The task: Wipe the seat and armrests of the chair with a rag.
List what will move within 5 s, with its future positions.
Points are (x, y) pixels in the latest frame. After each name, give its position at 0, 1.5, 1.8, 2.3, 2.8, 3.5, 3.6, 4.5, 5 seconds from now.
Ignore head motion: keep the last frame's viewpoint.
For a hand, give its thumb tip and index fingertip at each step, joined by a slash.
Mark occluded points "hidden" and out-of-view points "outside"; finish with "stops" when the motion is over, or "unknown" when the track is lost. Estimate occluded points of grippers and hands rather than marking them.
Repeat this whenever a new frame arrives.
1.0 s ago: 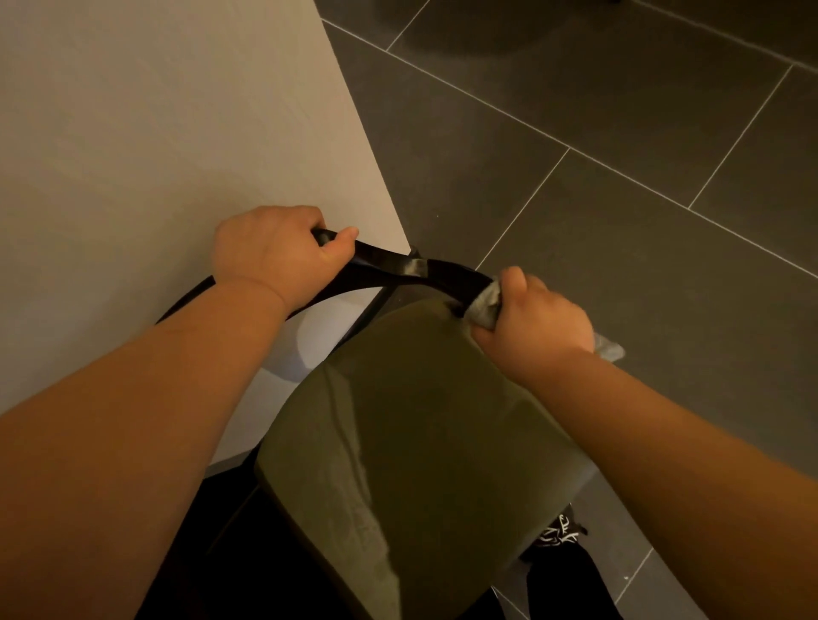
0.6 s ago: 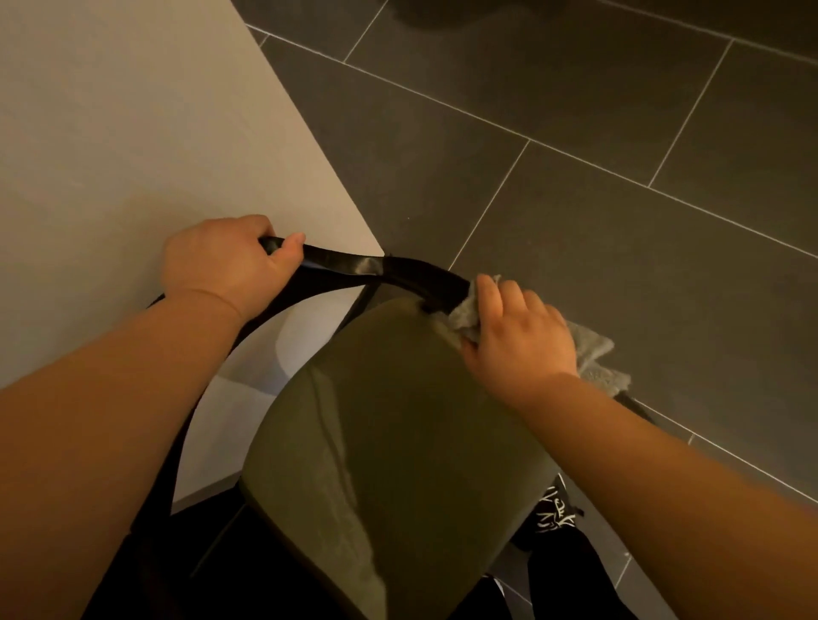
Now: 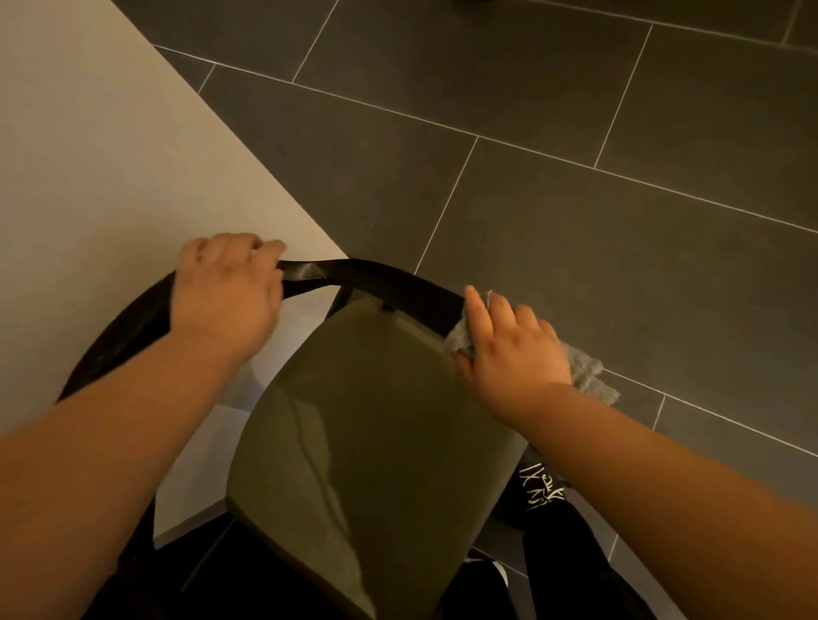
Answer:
small grey rag: (537, 352) (540, 376) (499, 360) (504, 364) (460, 337) (65, 489) outside hidden hidden
left hand: (268, 273)/(263, 251) (408, 257)/(402, 262) (406, 258)/(399, 260) (408, 260)/(400, 264) (356, 350)/(352, 319) unknown
right hand: (458, 347)/(478, 286) (524, 397)/(540, 329) (481, 319)/(484, 290) (484, 313)/(503, 314) (444, 286)/(446, 276) outside outside unknown

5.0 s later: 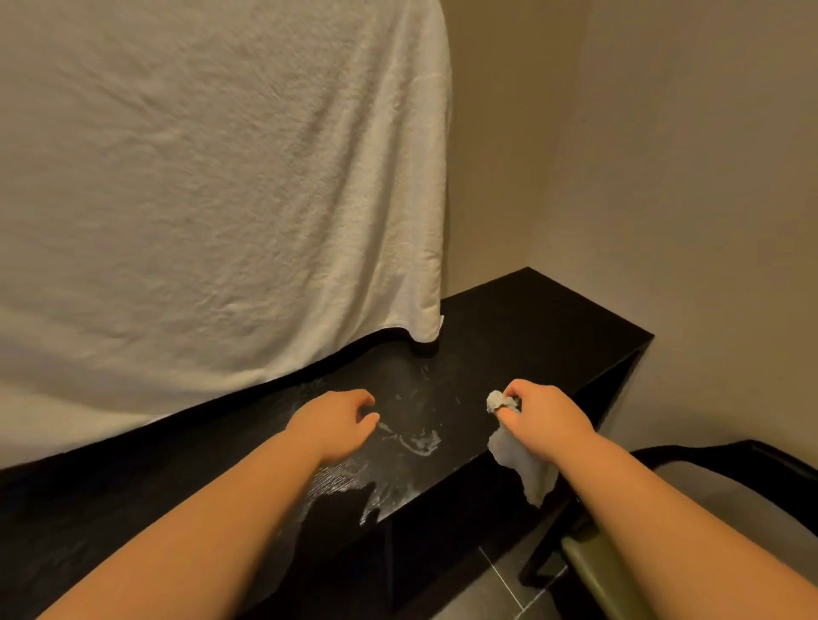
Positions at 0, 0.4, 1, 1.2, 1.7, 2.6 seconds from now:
small grey rag: (519, 450) (480, 583) outside outside hidden outside
left hand: (375, 410)/(372, 399) (308, 583)/(302, 576) outside outside unknown
right hand: (496, 403)/(504, 402) (440, 522)/(447, 514) outside outside unknown

